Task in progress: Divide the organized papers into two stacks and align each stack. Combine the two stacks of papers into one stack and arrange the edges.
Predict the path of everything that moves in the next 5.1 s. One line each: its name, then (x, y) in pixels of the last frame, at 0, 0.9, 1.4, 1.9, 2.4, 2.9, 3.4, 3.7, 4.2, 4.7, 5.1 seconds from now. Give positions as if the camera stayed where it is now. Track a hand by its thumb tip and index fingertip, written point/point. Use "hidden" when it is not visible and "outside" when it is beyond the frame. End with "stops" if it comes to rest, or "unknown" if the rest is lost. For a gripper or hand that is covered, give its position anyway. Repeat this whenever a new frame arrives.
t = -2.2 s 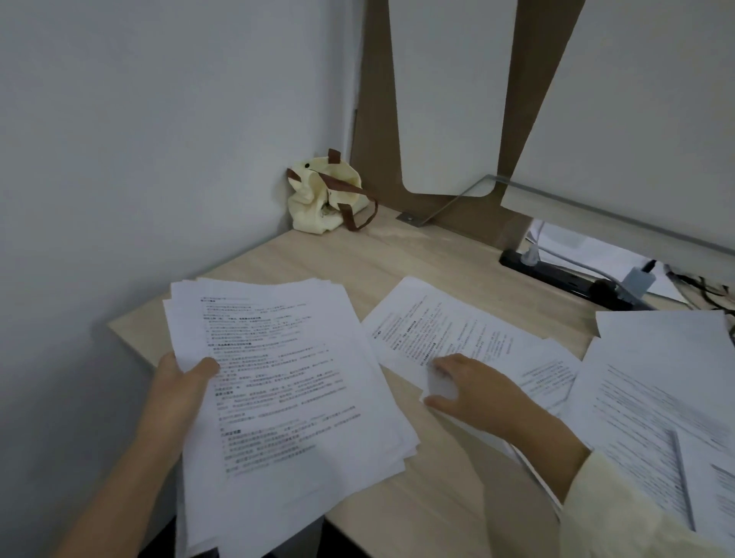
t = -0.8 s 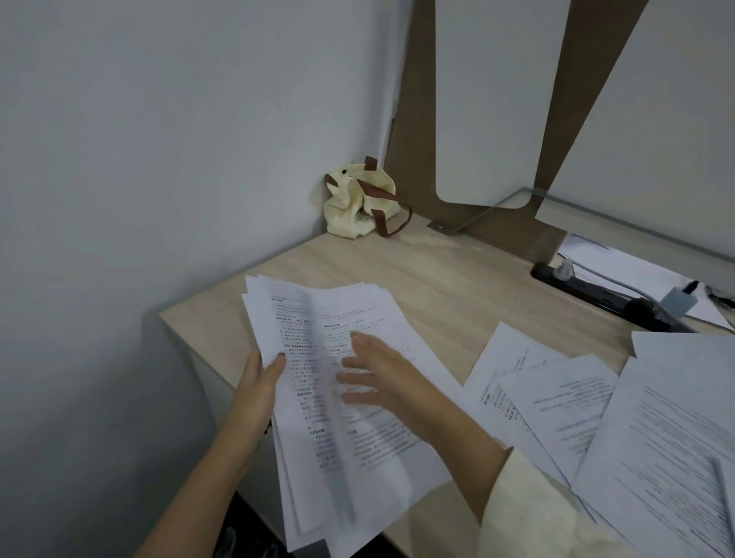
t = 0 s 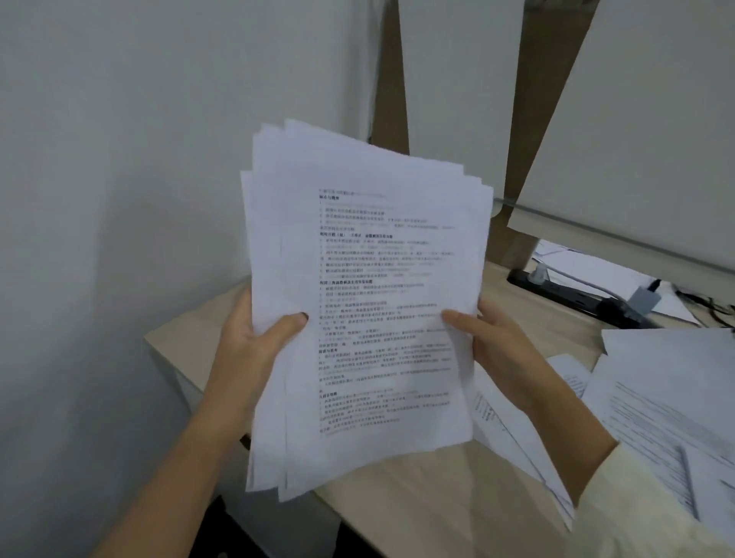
thick stack of printed papers: (367, 305) (417, 318) (594, 461) outside outside outside outside (552, 417) (368, 364) (350, 354) (352, 353)
printed paper sheet: (655, 426) (655, 426) (655, 426) (655, 426) (655, 426) (655, 426) (655, 426) (655, 426) (655, 426) (655, 426) (660, 470)
left hand: (306, 309)/(295, 268) (378, 348)/(370, 319) (565, 399)/(561, 380) outside outside outside (664, 457)/(667, 431) (503, 377)/(498, 365) (404, 400)/(390, 358) (415, 393)/(415, 357) (525, 428)/(507, 379)
right hand: (443, 311)/(436, 285) (495, 381)/(482, 358) outside/(731, 483) outside outside outside outside (680, 495)/(663, 449) (415, 394)/(410, 371) (572, 455)/(580, 442) (601, 535)/(608, 519)

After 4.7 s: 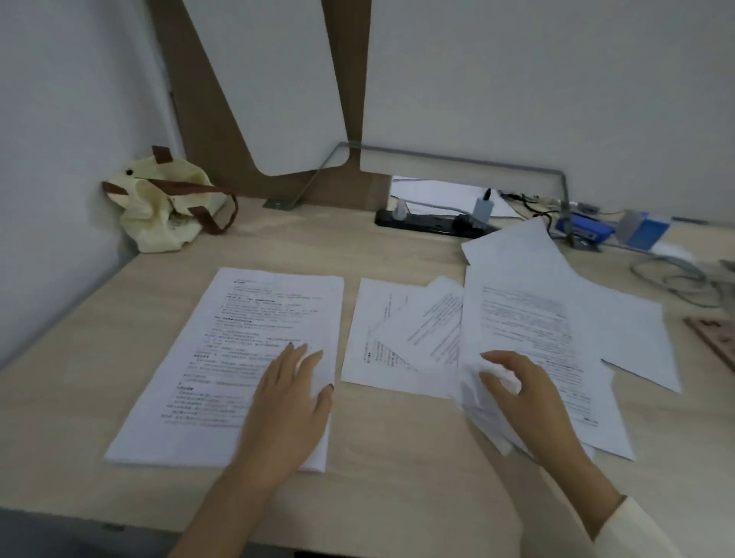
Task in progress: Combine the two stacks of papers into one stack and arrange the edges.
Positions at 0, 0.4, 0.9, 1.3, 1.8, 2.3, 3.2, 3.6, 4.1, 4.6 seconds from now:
thin stack of printed papers: (425, 328) (425, 328) (463, 365) (507, 373) (480, 371) (489, 383) (487, 314) (497, 380) (393, 370) (347, 379)
printed paper sheet: (528, 339) (555, 345) (593, 321) (656, 301) (626, 310) (530, 376) hidden hidden hidden hidden
printed paper sheet: (377, 339) (377, 339) (377, 339) (377, 339) (377, 339) (377, 339) (377, 339) (377, 339) (377, 339) (459, 334)
left hand: (328, 374)/(317, 336) (437, 361)/(409, 321) (450, 335)/(407, 312) (459, 347)/(401, 319) (404, 366)/(382, 347) (379, 400)/(389, 385) (433, 365)/(415, 321) (397, 370)/(410, 356) (347, 382)/(347, 370) (309, 392)/(306, 379)
right hand: (477, 367)/(480, 353) (513, 422)/(513, 404) (568, 400)/(538, 369) (658, 327)/(634, 316) (624, 359)/(638, 384) (614, 389)/(594, 406) (584, 389)/(541, 403) (562, 404)/(542, 372) (526, 381)/(521, 355) (512, 426)/(506, 391)

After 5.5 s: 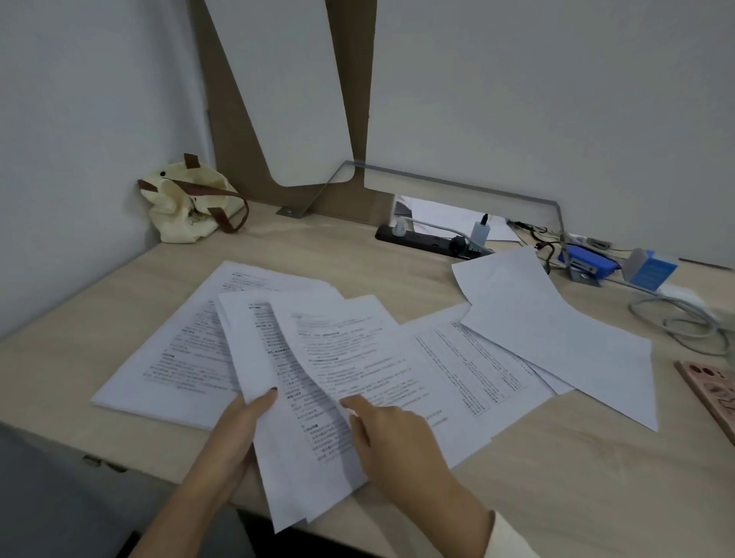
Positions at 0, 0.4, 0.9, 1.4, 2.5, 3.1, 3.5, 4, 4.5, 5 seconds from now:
thin stack of printed papers: (293, 408) (311, 395) (307, 377) (299, 379) (359, 406) (405, 399) (404, 401) (407, 407) (425, 405) (404, 417)
printed paper sheet: (367, 368) (322, 389) (318, 377) (309, 380) hidden hidden hidden hidden hidden hidden
paper sheet with text boxes: (477, 368) (477, 368) (460, 373) (476, 356) (396, 401) (461, 399) (458, 400) hidden hidden hidden
paper sheet with text boxes: (568, 351) (568, 351) (568, 351) (568, 351) (568, 351) (596, 381) (534, 315) (463, 375) (453, 362) (484, 393)
printed paper sheet: (505, 276) (505, 276) (505, 276) (505, 276) (505, 276) (489, 307) (605, 284) (501, 493) (491, 483) (532, 503)
left hand: (282, 384)/(294, 374) (285, 388)/(294, 371) (263, 390)/(270, 374) (263, 399)/(270, 377) (341, 408)/(335, 372) (355, 387)/(346, 355) (352, 389)/(345, 360) (357, 384)/(348, 356) (363, 378)/(351, 358) (360, 390)/(353, 364)
right hand: (353, 407)/(338, 388) (326, 400)/(320, 382) (484, 440)/(486, 385) (520, 444)/(502, 395) (446, 383)/(444, 359) (583, 465)/(579, 440) (591, 344)/(570, 326) (543, 412)/(529, 401) (531, 393)/(514, 379) (567, 410)/(580, 424)

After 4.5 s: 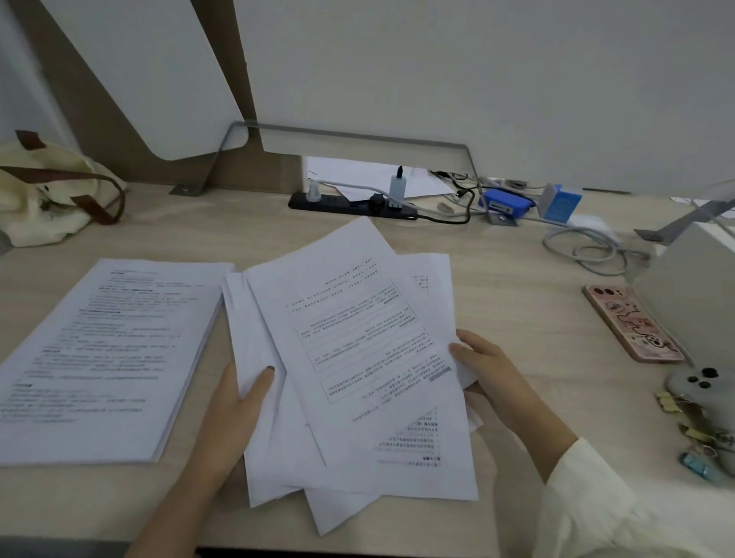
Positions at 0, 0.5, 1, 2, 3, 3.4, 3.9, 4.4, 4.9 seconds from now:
thin stack of printed papers: (345, 380) (326, 396) (310, 382) (324, 374) (327, 373) (344, 372) (343, 379) (372, 341) (391, 273)
paper sheet with text boxes: (356, 334) (404, 357) (452, 400) (321, 331) (378, 374) (382, 381) (360, 383) (420, 349) hidden
printed paper sheet: (419, 443) (463, 451) (463, 451) (466, 380) (438, 334) (423, 326) (437, 362) hidden hidden
left hand: (273, 366)/(261, 344) (271, 378)/(264, 351) (285, 377)/(279, 350) (272, 375)/(274, 362) (259, 370)/(275, 356) (285, 378)/(286, 351) (292, 371)/(285, 345) (317, 341)/(315, 309) (309, 266)/(303, 234)
right hand: (451, 347)/(433, 336) (489, 355)/(502, 367) (538, 319)/(516, 315) (431, 306)/(444, 288) (505, 372)/(499, 364) (475, 361)/(468, 356) (447, 384)/(429, 378) (445, 316)/(457, 288) (480, 275)/(471, 239)

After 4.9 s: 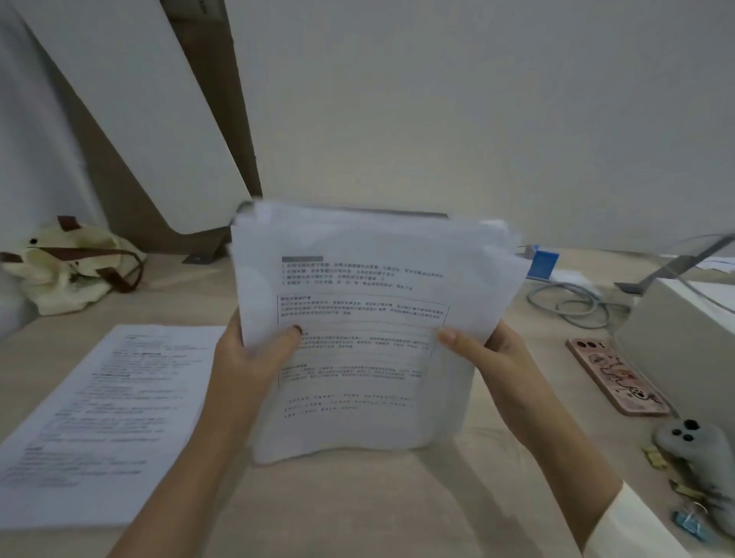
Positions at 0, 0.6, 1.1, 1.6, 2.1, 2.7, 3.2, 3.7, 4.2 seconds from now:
thick stack of printed papers: (109, 420) (109, 420) (109, 420) (109, 420) (125, 429) (188, 428) (310, 314) (360, 321) (351, 323)
thin stack of printed papers: (367, 334) (377, 341) (381, 351) (187, 398) (116, 419) hidden hidden hidden hidden
left hand: (299, 329)/(293, 303) (319, 367)/(301, 320) (322, 375)/(313, 340) (122, 367)/(122, 345) (62, 408)/(67, 380) (110, 410)/(106, 395) (236, 340)/(228, 307) (307, 347)/(294, 323) (256, 207)/(276, 220)
right hand: (443, 334)/(435, 303) (440, 348)/(433, 325) (446, 371)/(437, 350) (261, 381)/(251, 363) (177, 405)/(163, 405) (218, 405)/(215, 380) (351, 340)/(342, 310) (388, 358)/(376, 339) (389, 344)/(379, 323)

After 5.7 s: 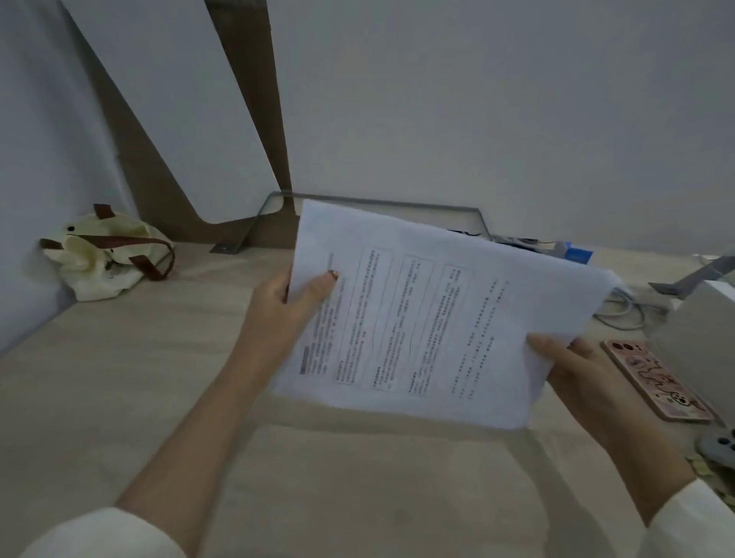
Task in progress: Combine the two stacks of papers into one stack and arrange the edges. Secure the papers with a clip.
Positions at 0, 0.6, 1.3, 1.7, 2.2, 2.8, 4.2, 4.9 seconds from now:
thick stack of printed papers: (425, 322) (418, 365) (419, 360) (410, 324) (448, 332) (436, 376) (534, 446) (425, 397)
small colored binder clips: hidden (719, 499) (719, 499) (719, 499) (719, 499) (719, 499) (686, 462) (522, 346)
left hand: (334, 274)/(339, 266) (333, 378)/(337, 361) (351, 366)/(354, 360) (345, 310)/(342, 294) (372, 344)/(381, 332) (378, 350)/(376, 359) (480, 397)/(477, 399) (383, 360)/(382, 366)
right hand: (532, 337)/(515, 318) (511, 393)/(490, 372) (470, 415)/(468, 386) (491, 413)/(481, 384) (508, 381)/(496, 349) (515, 399)/(500, 374) (676, 468)/(689, 445) (511, 366)/(506, 350)

